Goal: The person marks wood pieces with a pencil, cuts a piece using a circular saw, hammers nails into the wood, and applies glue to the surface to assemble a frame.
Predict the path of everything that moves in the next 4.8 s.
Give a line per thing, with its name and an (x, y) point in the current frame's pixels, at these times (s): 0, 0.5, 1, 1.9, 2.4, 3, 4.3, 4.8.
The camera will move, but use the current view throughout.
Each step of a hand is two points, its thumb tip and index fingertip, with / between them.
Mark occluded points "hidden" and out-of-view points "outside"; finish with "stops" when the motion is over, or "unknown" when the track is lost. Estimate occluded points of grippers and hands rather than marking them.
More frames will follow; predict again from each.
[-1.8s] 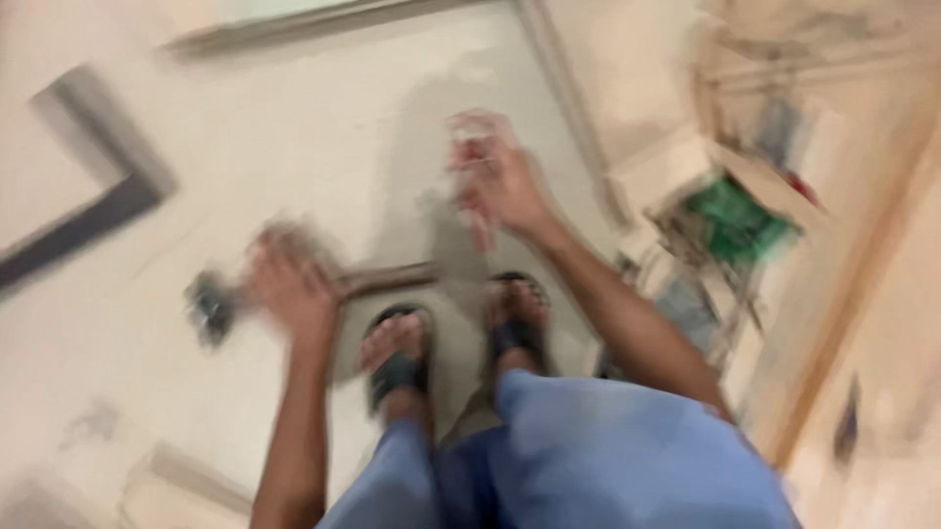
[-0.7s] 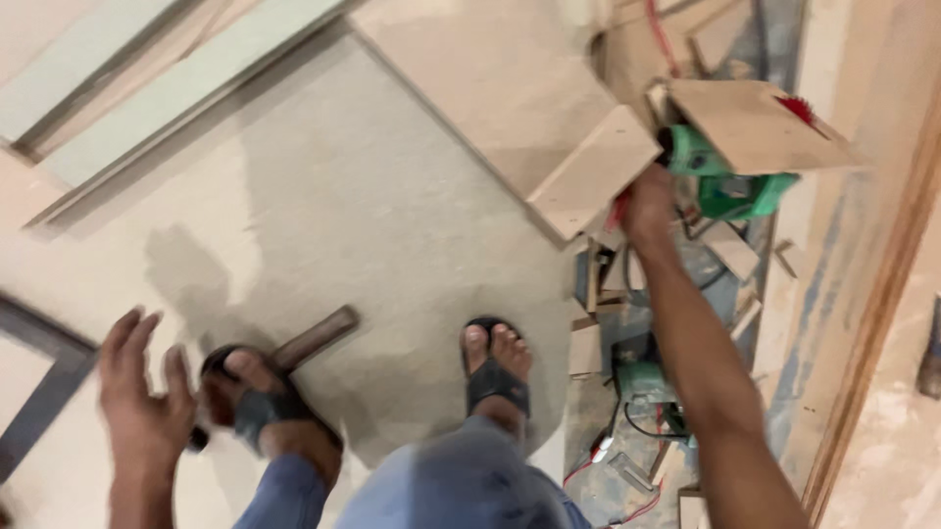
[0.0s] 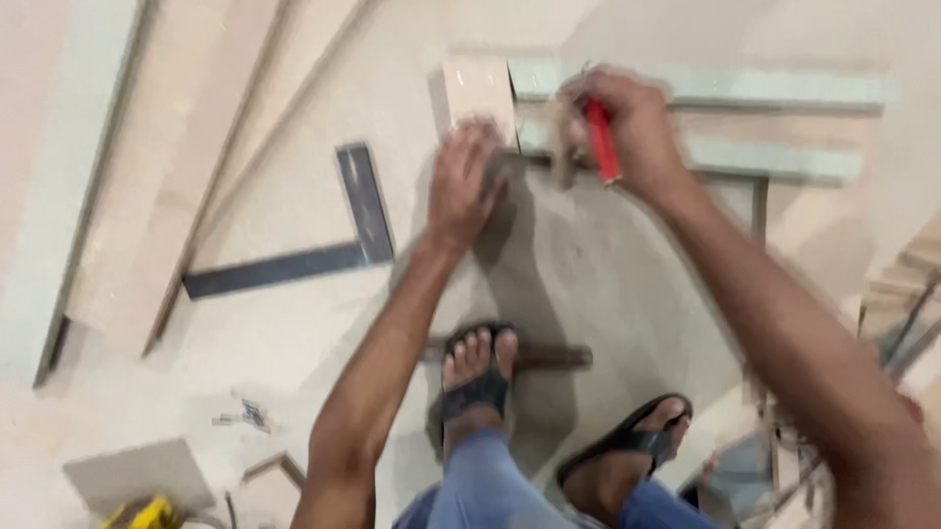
red pencil: (601, 140) (555, 128) stops
small brown wood offcut: (562, 144) (529, 141) stops
left hand: (512, 165)/(504, 127) (516, 183)/(518, 138) stops
right hand: (583, 87)/(562, 92) (527, 112)/(531, 93) (528, 106)/(534, 91) stops

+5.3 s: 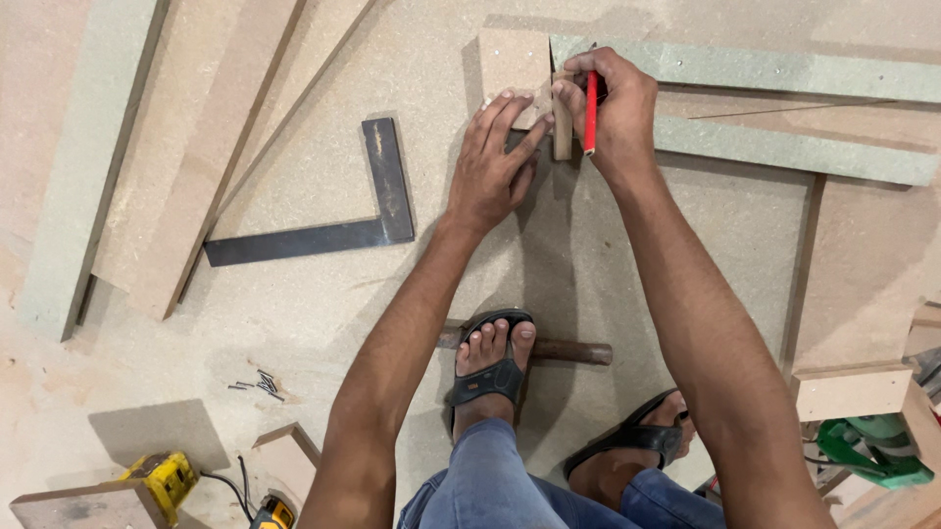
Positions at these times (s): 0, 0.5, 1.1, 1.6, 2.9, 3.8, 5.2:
red pencil: (591, 109) (590, 107) (590, 109) (657, 152) (540, 279) (540, 279) hidden
small brown wood offcut: (562, 121) (560, 120) (560, 119) (560, 108) (552, 95) hidden hidden
pale green wood strip: (750, 145) (750, 145) (750, 145) (750, 145) (750, 145) hidden (830, 396)
left hand: (530, 165)/(551, 120) (530, 163)/(549, 118) (528, 166)/(562, 122) (519, 166)/(560, 125) (553, 124)/(532, 54) unknown
right hand: (559, 81)/(568, 70) (556, 81)/(567, 71) (558, 81)/(568, 68) (625, 114)/(618, 91) (610, 230)/(594, 188) outside outside

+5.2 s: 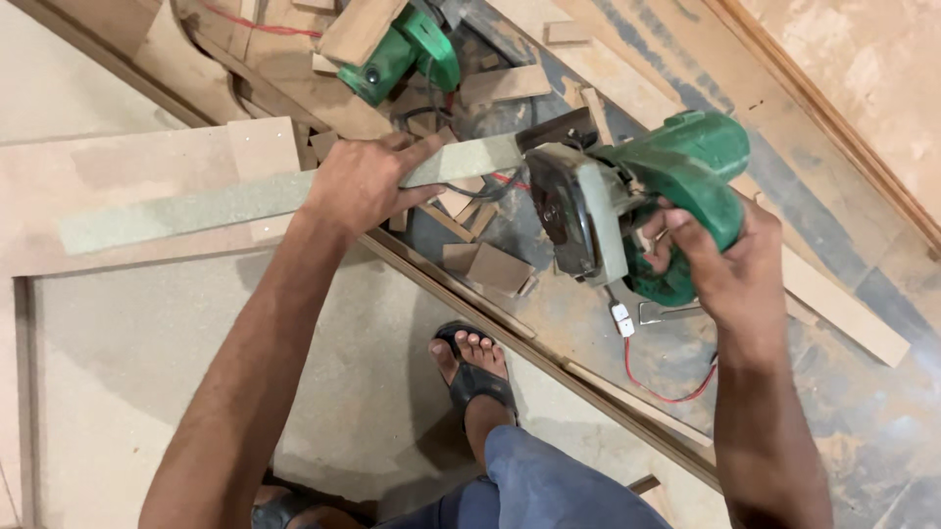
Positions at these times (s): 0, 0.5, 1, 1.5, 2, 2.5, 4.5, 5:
pale green wood strip: (291, 193) (296, 199) (306, 204) (310, 205) (315, 210) (320, 216) outside (57, 311)
green handheld circular saw: (640, 198) (630, 193) (633, 187) (638, 182) (639, 178) (640, 176) hidden hidden
left hand: (439, 192)/(435, 139) (442, 198)/(437, 141) (444, 202)/(439, 145) (447, 205)/(445, 149) (450, 210)/(448, 154) (456, 217)/(454, 161) outside (39, 419)/(80, 388)
right hand: (677, 211)/(667, 203) (673, 201)/(662, 203) (673, 191)/(662, 190) (680, 194)/(667, 205) (677, 191)/(668, 201) (677, 187)/(668, 200) (78, 323)/outside (29, 341)/outside

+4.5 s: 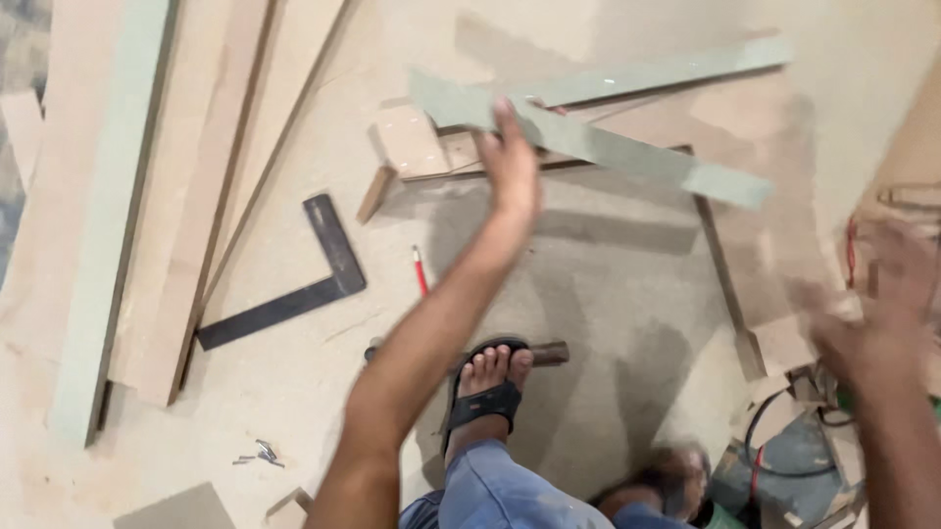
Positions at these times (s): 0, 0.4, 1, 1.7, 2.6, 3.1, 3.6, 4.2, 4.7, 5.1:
red pencil: (419, 272) (419, 272) (419, 272) (419, 272) (419, 272) (419, 272) (419, 272) (419, 272) (530, 277) (536, 263)
pale green wood strip: (588, 143) (615, 150) (599, 144) (587, 143) (593, 145) (591, 145) (596, 144) (599, 144) (622, 145) (603, 150)
left hand: (501, 97)/(504, 95) (527, 161)/(540, 174) (458, 185)/(448, 147) (464, 182)/(455, 148) (463, 187)/(454, 153) (461, 184)/(448, 150) (463, 182)/(454, 147) (462, 182)/(460, 146) (520, 191)/(520, 127) (673, 173)/(701, 125)
right hand: (746, 272)/(792, 207) (624, 162)/(609, 127) (610, 164)/(604, 124) (594, 158)/(586, 141) (672, 148)/(681, 136) (668, 155)/(682, 139) (674, 155)/(685, 142) (457, 298)/(441, 295) (557, 273)/(554, 262) (817, 406)/(824, 395)

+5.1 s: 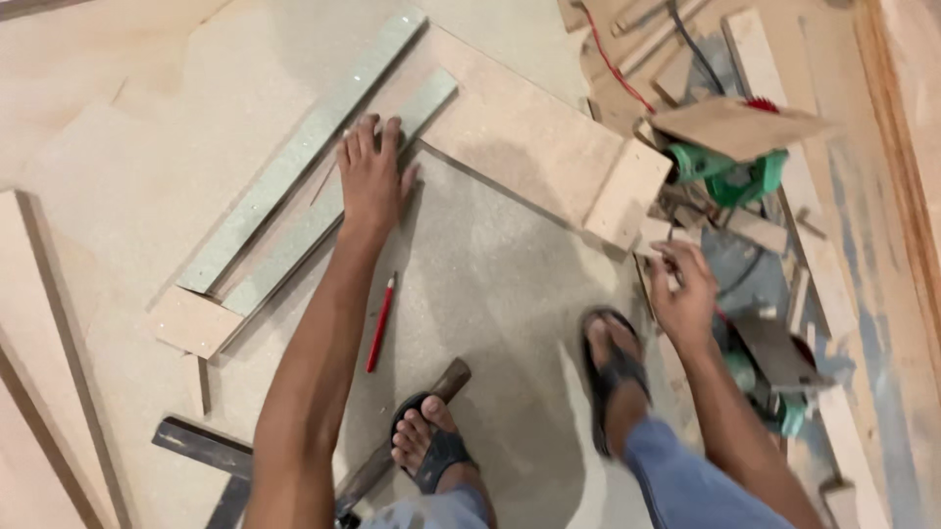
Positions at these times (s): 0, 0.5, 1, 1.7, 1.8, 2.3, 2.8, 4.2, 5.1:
pale green wood strip: (332, 206) (315, 177) (315, 177) (291, 189) (287, 192) (271, 199) (340, 204) (313, 347) (333, 313)
ball-peen hammer: (385, 456) (385, 456) (385, 456) (385, 456) (385, 456) (385, 456) (385, 456) (362, 378) (306, 274)
L-shaped wooden frame: (478, 115) (466, 108) (423, 64) stops
small bunch of nails: hidden hidden hidden hidden outside outside outside (242, 499) (207, 317)
left hand: (413, 170)/(392, 122) (274, 310)/(181, 303) (192, 279)/(171, 267) outside outside outside outside (246, 501)/(245, 488) (213, 319)/(203, 319)
right hand: (655, 260)/(655, 246) (571, 234)/(596, 183) (499, 219)/(492, 193) (400, 377)/(396, 376) (392, 408)/(373, 405) (333, 218)/(288, 175) (378, 203)/(350, 177) (409, 379)/(389, 360) (331, 291)/(323, 272)

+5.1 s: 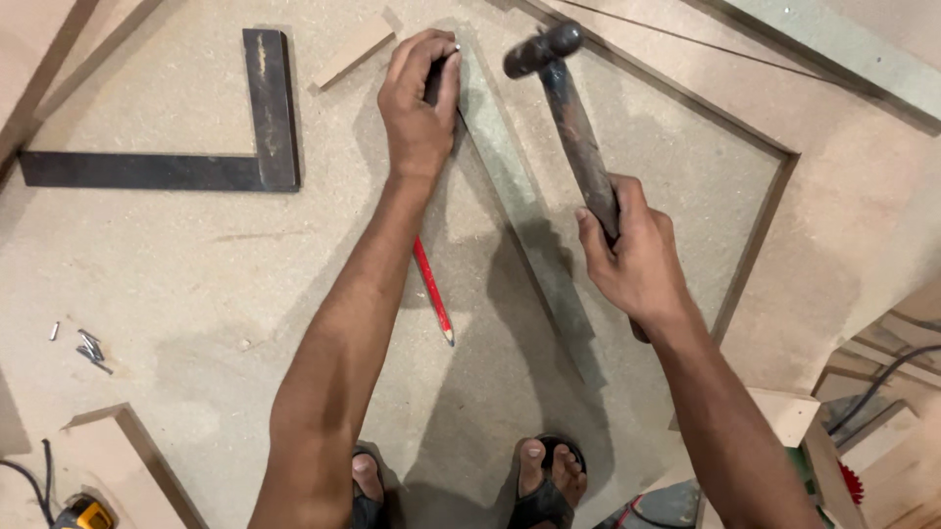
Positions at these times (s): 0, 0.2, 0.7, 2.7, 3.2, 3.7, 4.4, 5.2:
pale green wood strip: (522, 206) (521, 205) (524, 206) (491, 212) (490, 222) (465, 238) (456, 185) (435, 170)
ball-peen hammer: (585, 165) (575, 133) (556, 128) (614, 233) (610, 224) (589, 253) stops
small bunch of nails: (454, 49) (456, 49) (457, 52) hidden hidden hidden (387, 287) (341, 291)
right hand: (582, 210)/(598, 186) (569, 190)/(588, 159) (549, 174)/(564, 152) (474, 276)/(503, 219) (599, 264)/(649, 231) (487, 315)/(518, 265) (489, 300)/(512, 261) (473, 270)/(484, 223)

